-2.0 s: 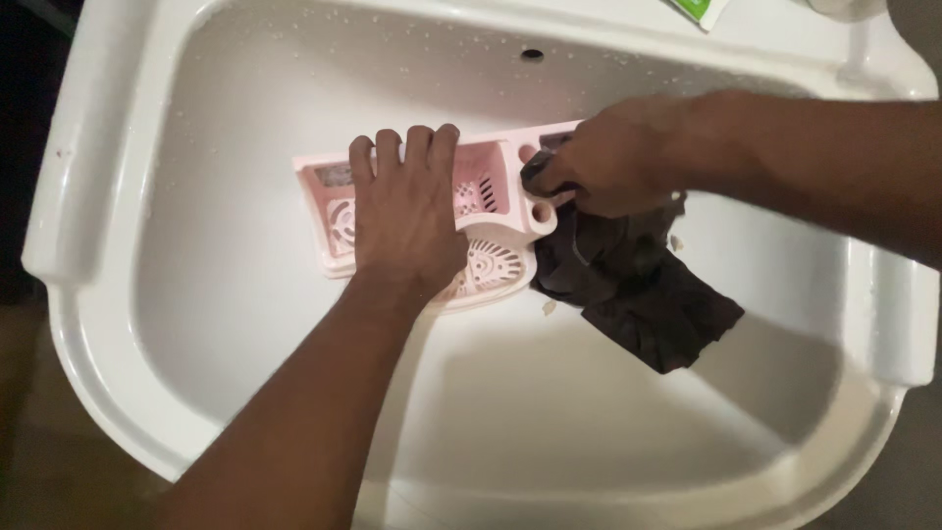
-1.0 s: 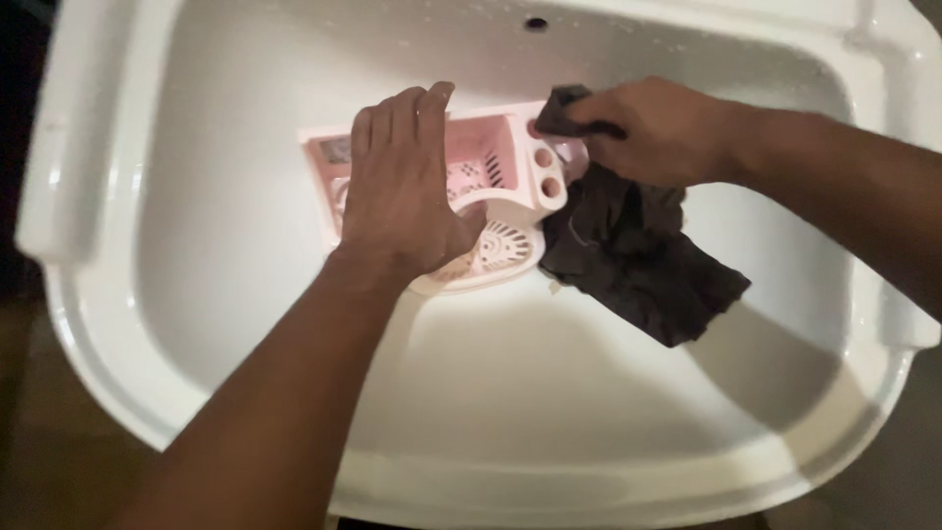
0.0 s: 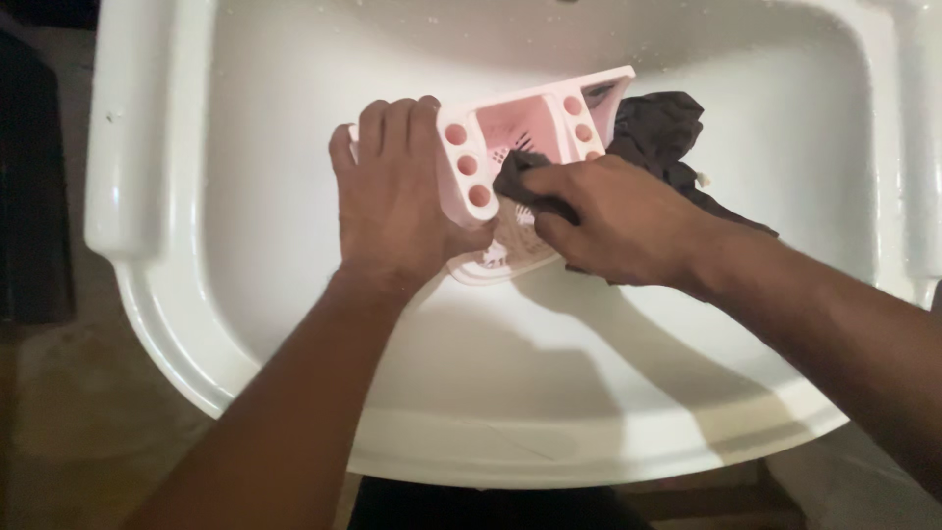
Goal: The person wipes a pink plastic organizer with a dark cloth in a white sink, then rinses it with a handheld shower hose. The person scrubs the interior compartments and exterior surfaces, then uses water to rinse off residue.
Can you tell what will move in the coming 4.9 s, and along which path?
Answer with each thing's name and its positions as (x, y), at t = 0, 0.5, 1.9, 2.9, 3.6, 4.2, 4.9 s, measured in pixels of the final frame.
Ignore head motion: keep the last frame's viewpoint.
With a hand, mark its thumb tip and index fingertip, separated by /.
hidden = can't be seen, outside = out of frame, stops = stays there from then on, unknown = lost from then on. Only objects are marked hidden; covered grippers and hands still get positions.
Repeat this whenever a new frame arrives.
pink plastic organizer: (503, 165) (512, 164) (469, 192) (511, 198) (504, 140) (575, 116) (597, 91)
dark cloth: (655, 155) (662, 200) (648, 232) (639, 260) (700, 235) (744, 274) (792, 237)
left hand: (484, 223)/(427, 104) (506, 245)/(448, 110) (438, 223)/(399, 91) (505, 174)/(465, 150) (460, 196)/(474, 196) (492, 179)/(492, 173) (504, 149)/(511, 152)
right hand: (546, 223)/(531, 206) (488, 232)/(486, 247) (560, 240)/(537, 220) (553, 260)/(528, 262) (636, 236)/(648, 177) (627, 298)/(634, 184) (633, 267)/(662, 113)

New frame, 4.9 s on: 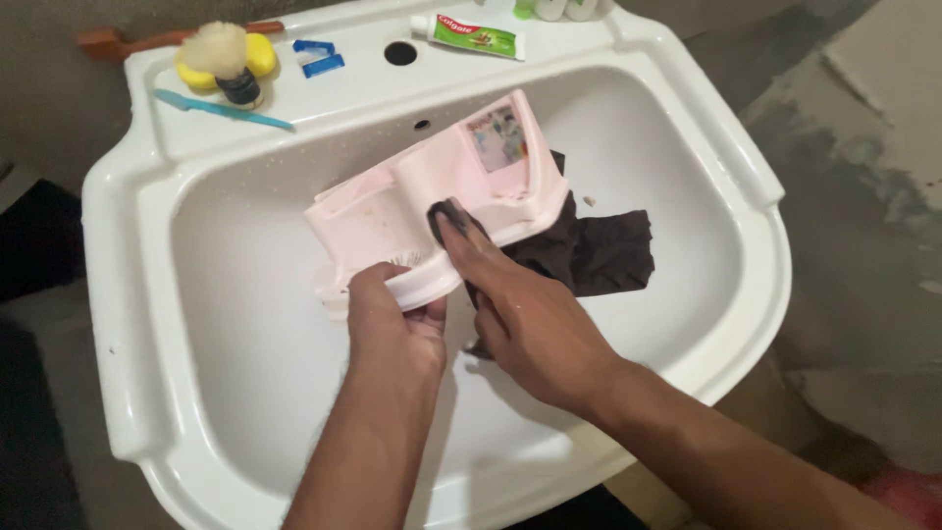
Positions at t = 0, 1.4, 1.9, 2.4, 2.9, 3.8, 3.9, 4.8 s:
pink plastic organizer: (434, 199) (417, 223) (400, 225) (405, 234) (401, 240) (365, 253) (367, 253) (401, 253)
dark cloth: (567, 250) (553, 301) (555, 288) (556, 275) (551, 289) (563, 265) stops
left hand: (387, 264)/(395, 262) (375, 274)/(388, 272) (358, 277)/(369, 277) (376, 280)/(385, 275) (384, 288)/(389, 288) (370, 293)/(371, 293) (371, 293)/(373, 295) (380, 311)/(386, 307)
right hand: (490, 311)/(442, 214) (501, 386)/(461, 299) (543, 416)/(497, 333) (519, 353)/(484, 279) (501, 354)/(471, 282) (584, 343)/(538, 267) (578, 352)/(540, 272) (562, 307)/(560, 265)

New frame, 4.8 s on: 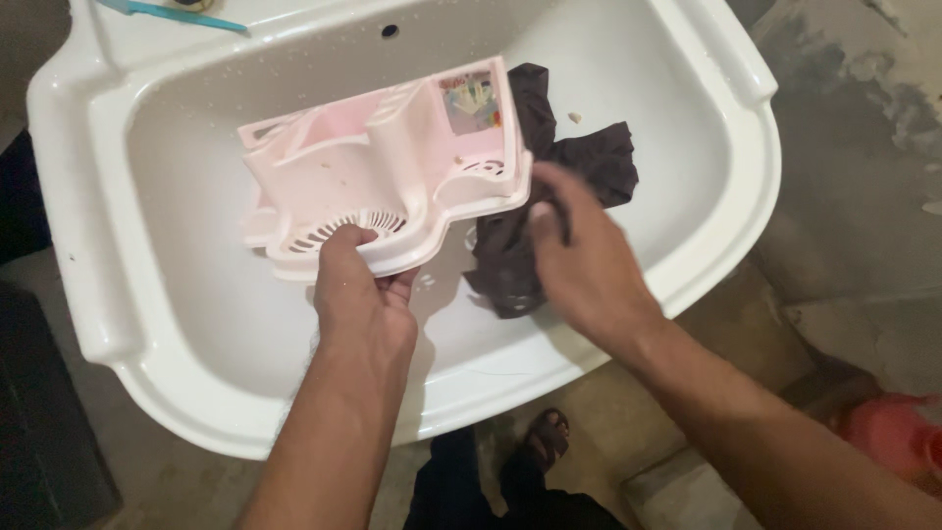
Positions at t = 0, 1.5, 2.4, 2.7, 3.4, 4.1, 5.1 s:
pink plastic organizer: (380, 169) (386, 178) (399, 168) (394, 172) (382, 162) (383, 207) (320, 184)
dark cloth: (542, 174) (550, 185) (548, 202) (560, 174) (552, 172) (531, 286) (528, 188)
left hand: (360, 227)/(367, 227) (362, 231)/(369, 231) (357, 232)/(362, 232) (361, 230)/(364, 232) (359, 221)/(367, 220) (379, 271)/(371, 260) (341, 252)/(326, 239)
right hand: (542, 215)/(542, 177) (534, 256)/(524, 189) (577, 203)/(554, 142) (544, 230)/(533, 168) (536, 245)/(531, 154) (475, 255)/(477, 252) (562, 151)/(524, 83)

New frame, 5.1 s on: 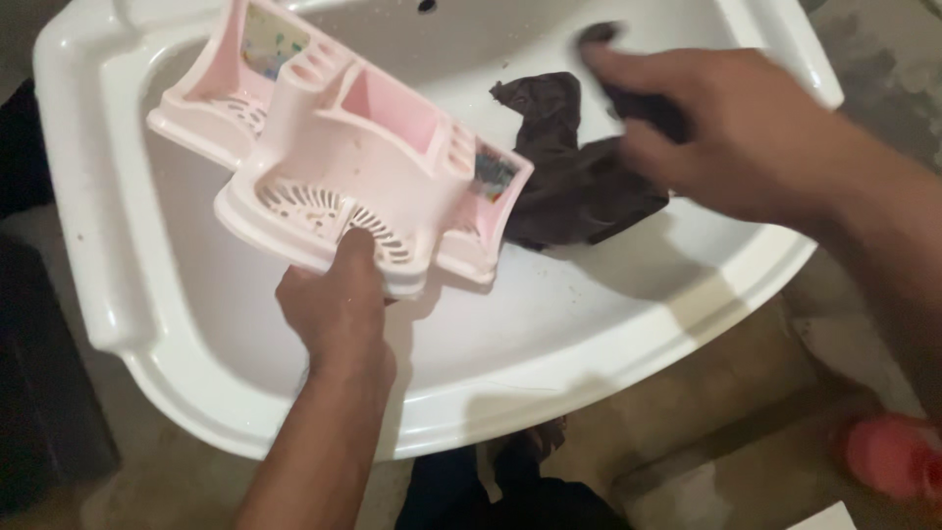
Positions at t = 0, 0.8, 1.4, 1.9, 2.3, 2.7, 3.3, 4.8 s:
pink plastic organizer: (346, 159) (322, 154) (319, 157) (312, 123) (357, 134) (393, 96) (428, 71) (428, 88)
dark cloth: (574, 177) (556, 171) (536, 185) (552, 142) (536, 205) (533, 186) (518, 237) (536, 209)
left hand: (366, 234)/(348, 219) (358, 244)/(344, 248) (357, 250)/(349, 257) (366, 245)/(356, 260) (371, 235)/(357, 240) (390, 206)/(374, 204) (405, 194)/(387, 196) (402, 188)/(387, 182)
right hand: (618, 139)/(579, 59) (460, 245)/(457, 191) (430, 291)/(438, 205) (440, 195)/(431, 131) (407, 134)/(330, 93) (441, 68)/(421, 47) (429, 155)/(340, 137) (473, 98)/(431, 48)

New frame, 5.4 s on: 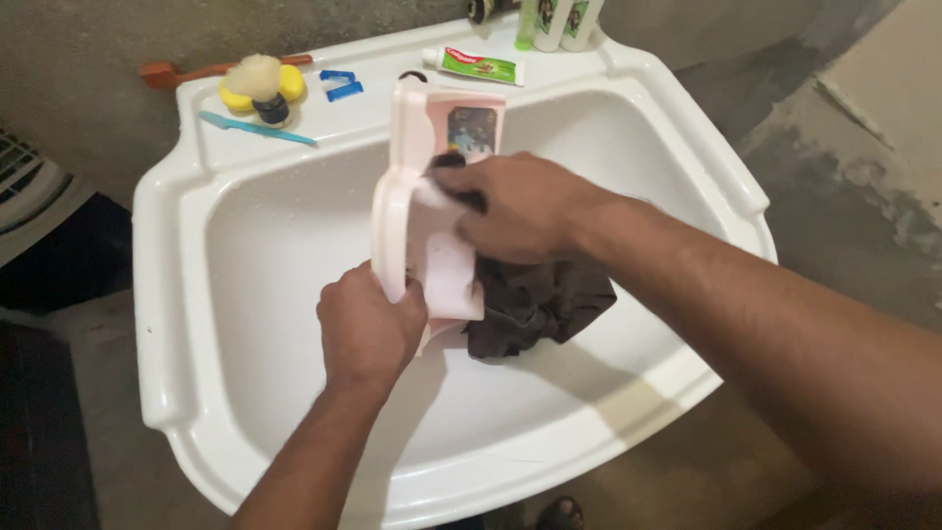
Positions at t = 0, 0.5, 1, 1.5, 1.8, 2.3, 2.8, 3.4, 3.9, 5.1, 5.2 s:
pink plastic organizer: (434, 209) (442, 209) (435, 213) (440, 222) (433, 222) (433, 225) (399, 246) (356, 261) (394, 312) (398, 301) (407, 298)
dark cloth: (533, 297) (542, 287) (531, 221) (524, 242) (513, 274) (530, 281) (479, 243) (465, 234) (470, 264) (541, 300) (543, 298)
left hand: (414, 286)/(403, 278) (413, 295)/(400, 289) (403, 297)/(391, 291) (401, 294)/(392, 290) (398, 284)/(386, 284) (395, 293)/(382, 289) (396, 291)/(383, 277) (374, 319)/(366, 285) (330, 329)/(346, 330) (349, 340)/(375, 317) (355, 335)/(376, 314)
right hand: (467, 225)/(449, 177) (510, 207)/(463, 180) (482, 1)/(483, 13) (494, 120)/(474, 99) (467, 176)/(443, 156) (508, 208)/(465, 189) (465, 214)/(439, 197) (441, 293)/(391, 288) (491, 292)/(467, 286) (476, 380)/(450, 353) (468, 380)/(445, 362)

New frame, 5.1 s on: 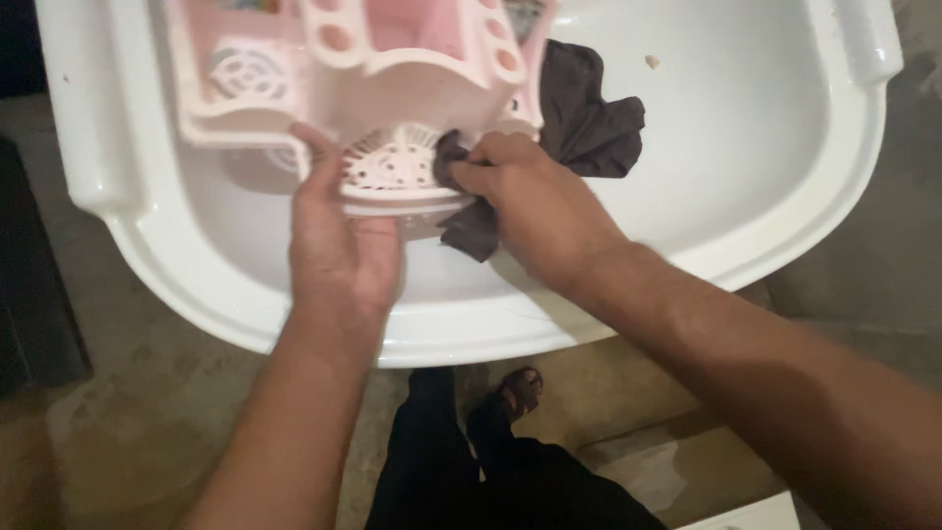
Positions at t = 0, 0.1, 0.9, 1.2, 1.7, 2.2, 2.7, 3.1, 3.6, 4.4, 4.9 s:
pink plastic organizer: (383, 96) (395, 94) (393, 101) (392, 105) (395, 93) (397, 95) (401, 97) (404, 97) (404, 100) (405, 112) (399, 106)
left hand: (310, 132)/(350, 115) (318, 127)/(352, 111) (313, 129)/(357, 107) (306, 139)/(354, 121) (307, 129)/(362, 120) (307, 123)/(357, 110) (320, 127)/(370, 115) (298, 131)/(361, 112) (304, 141)/(361, 125) (307, 151)/(368, 126) (307, 154)/(371, 133)
right hand: (468, 217)/(441, 179) (458, 216)/(433, 190) (435, 203)/(419, 172) (457, 210)/(435, 174) (426, 213)/(388, 183) (426, 210)/(417, 191) (407, 197)/(397, 183) (400, 191)/(385, 167) (407, 192)/(387, 181) (431, 203)/(417, 197) (405, 204)/(387, 188)

